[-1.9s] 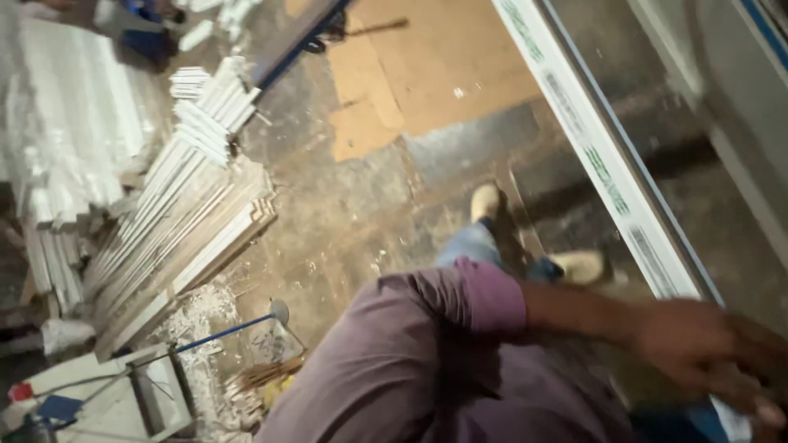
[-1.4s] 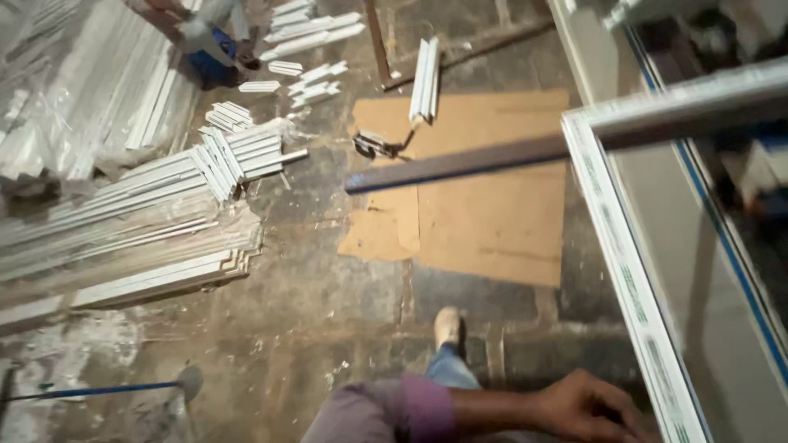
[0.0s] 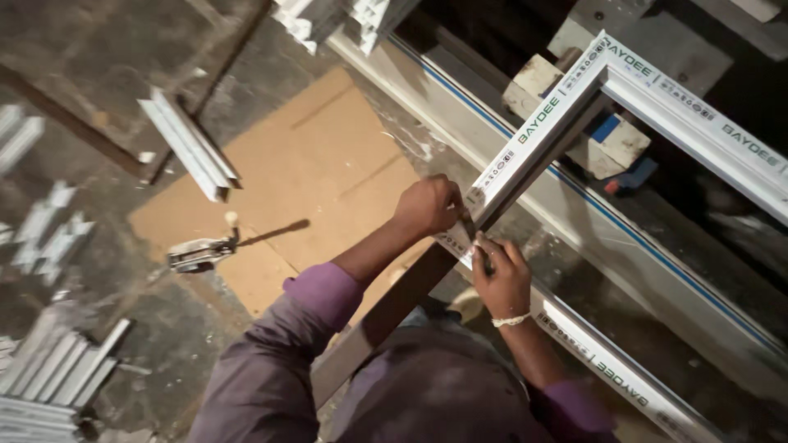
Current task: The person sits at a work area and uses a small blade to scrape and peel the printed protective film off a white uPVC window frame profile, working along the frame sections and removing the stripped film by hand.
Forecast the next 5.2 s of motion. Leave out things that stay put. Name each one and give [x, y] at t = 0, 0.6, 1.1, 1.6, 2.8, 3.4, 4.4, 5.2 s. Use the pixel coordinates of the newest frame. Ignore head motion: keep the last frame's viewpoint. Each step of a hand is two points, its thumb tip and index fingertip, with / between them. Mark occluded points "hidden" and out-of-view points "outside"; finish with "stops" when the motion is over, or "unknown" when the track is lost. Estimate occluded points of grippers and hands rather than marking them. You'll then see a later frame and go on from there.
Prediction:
small metal blade with taped handle: [470, 234] [480, 245] [483, 246] [481, 251] [486, 240] stops
left hand: [462, 214]/[456, 207] [482, 227]/[470, 208] [482, 231]/[469, 209] [476, 235]/[469, 223] [487, 227]/[470, 211] [492, 224]/[474, 213] [488, 224]/[476, 216] [488, 225]/[479, 219]
right hand: [475, 250]/[479, 235] [479, 264]/[484, 249] [476, 260]/[485, 242] [466, 275]/[480, 243] [486, 257]/[487, 236] [492, 253]/[494, 242] [492, 254]/[493, 238] [492, 255]/[496, 245]

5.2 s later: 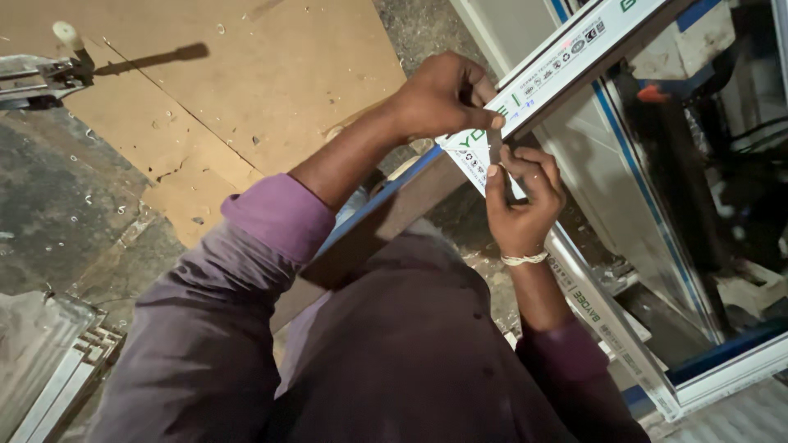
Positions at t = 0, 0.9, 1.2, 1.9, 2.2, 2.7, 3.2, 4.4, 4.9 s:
small metal blade with taped handle: [495, 146] [498, 143] [498, 145] [492, 148] [491, 164] [487, 174] [483, 168] [476, 175] [474, 172]
left hand: [499, 124]/[487, 112] [498, 119]/[490, 97] [497, 120]/[491, 103] [491, 121]/[483, 101] [475, 167]/[520, 131] [475, 152]/[473, 138] [468, 138]/[486, 136] [451, 122]/[474, 110] [444, 130]/[476, 113]
right hand: [494, 168]/[503, 155] [497, 163]/[508, 146] [493, 168]/[501, 161] [469, 179]/[495, 151] [457, 173]/[498, 151] [451, 182]/[492, 161] [456, 174]/[492, 158] [455, 167]/[476, 165] [454, 169]/[474, 164]

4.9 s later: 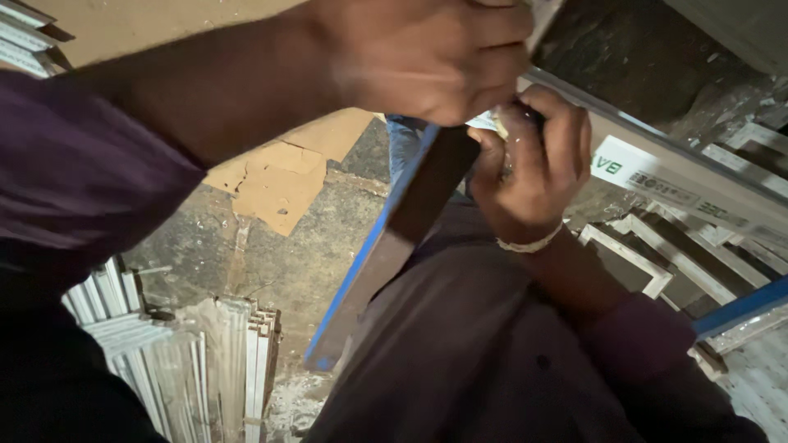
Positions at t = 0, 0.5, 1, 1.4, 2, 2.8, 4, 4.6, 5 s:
small metal blade with taped handle: [499, 119] [501, 123] [495, 126] [492, 129] [509, 115] [564, 66] [514, 79] [528, 70] [520, 83]
left hand: [443, 84]/[474, 47] [450, 65]/[468, 45] [472, 90]/[484, 44] [453, 85]/[469, 59] [435, 52]/[471, 3] [445, 107]/[459, 84] [492, 28]/[493, 3] [556, 15]/[482, 32] [539, 44]/[479, 56]
right hand: [475, 122]/[497, 105] [463, 128]/[517, 118] [468, 127]/[514, 129] [475, 132]/[517, 126] [508, 127]/[533, 137] [563, 101]/[590, 83] [513, 98]/[524, 71] [487, 96]/[520, 51] [483, 131]/[534, 92]

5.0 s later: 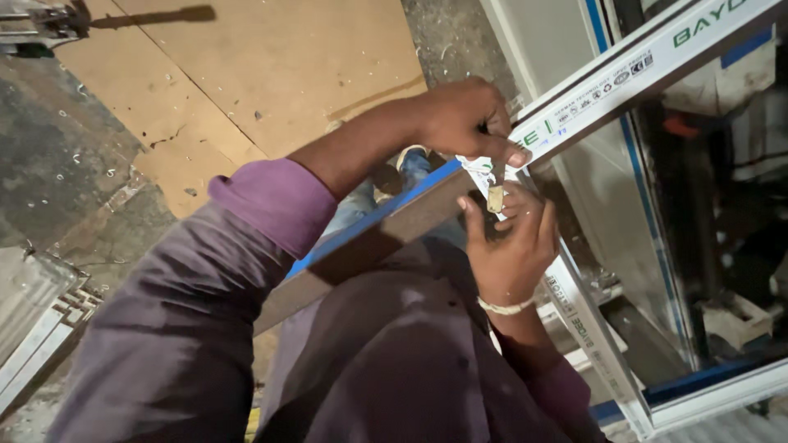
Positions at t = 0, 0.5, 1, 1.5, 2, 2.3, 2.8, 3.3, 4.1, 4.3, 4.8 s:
small metal blade with taped handle: [497, 180] [496, 188] [493, 192] [486, 186] [485, 187] [486, 182] [494, 165] [526, 154] [500, 140] [494, 129] [494, 118]
left hand: [519, 162]/[474, 150] [516, 167]/[468, 160] [512, 169]/[460, 154] [506, 161]/[467, 171] [507, 160]/[454, 153] [503, 158]/[458, 165] [499, 140]/[466, 142] [424, 167]/[414, 164] [506, 179]/[492, 181] [495, 155]/[496, 170] [486, 144]/[485, 144]
right hand: [462, 198]/[506, 189] [472, 191]/[501, 201] [466, 184]/[497, 203] [462, 180]/[492, 196] [459, 202]/[488, 204] [465, 200]/[483, 202] [483, 179]/[506, 169] [520, 162]/[541, 147] [511, 165]/[507, 160] [519, 139]/[540, 119] [509, 148]/[478, 102]

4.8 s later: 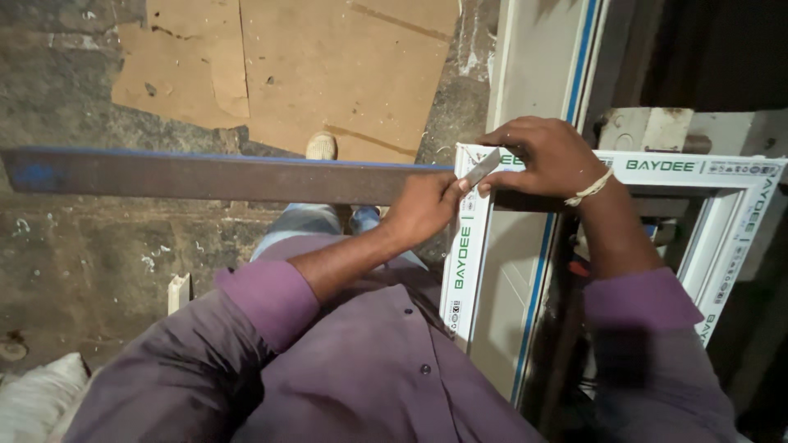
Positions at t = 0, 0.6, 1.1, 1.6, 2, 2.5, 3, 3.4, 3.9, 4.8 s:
left hand: [467, 182]/[462, 188] [462, 184]/[456, 192] [458, 185]/[456, 193] [461, 183]/[452, 197] [458, 179]/[454, 197] [461, 182]/[457, 201] [464, 195]/[457, 202] [453, 187]/[446, 199] [451, 187]/[447, 209] [442, 186]/[440, 211]
right hand: [485, 188]/[483, 143] [486, 183]/[473, 146] [483, 182]/[480, 146] [490, 171]/[483, 145] [490, 179]/[479, 143] [495, 176]/[487, 146] [491, 177]/[479, 148] [492, 175]/[482, 148] [491, 175]/[486, 148] [487, 169]/[485, 149]

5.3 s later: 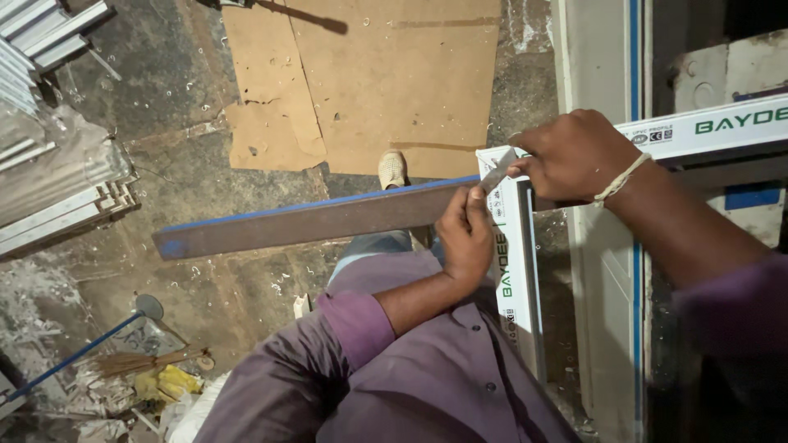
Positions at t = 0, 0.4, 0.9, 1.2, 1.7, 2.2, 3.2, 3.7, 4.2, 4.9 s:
small metal blade with taped handle: [497, 172] [500, 171] [498, 171] [491, 175] [490, 175] [496, 171] [493, 176] [485, 179] [482, 180] [403, 225]
left hand: [475, 190]/[481, 209] [472, 186]/[476, 198] [468, 188]/[477, 203] [435, 153]/[438, 152] [491, 146]/[493, 138] [626, 201]/[728, 191] [601, 230]/[660, 209] [604, 228]/[663, 204] [607, 238]/[662, 208] [594, 224]/[661, 207]
right hand: [520, 164]/[516, 151] [516, 171]/[514, 147] [510, 222]/[518, 221] [483, 229]/[461, 218] [486, 191]/[462, 179] [481, 183]/[463, 176] [478, 186]/[448, 206] [480, 189]/[445, 194] [463, 187]/[443, 197] [408, 247]/[396, 251]

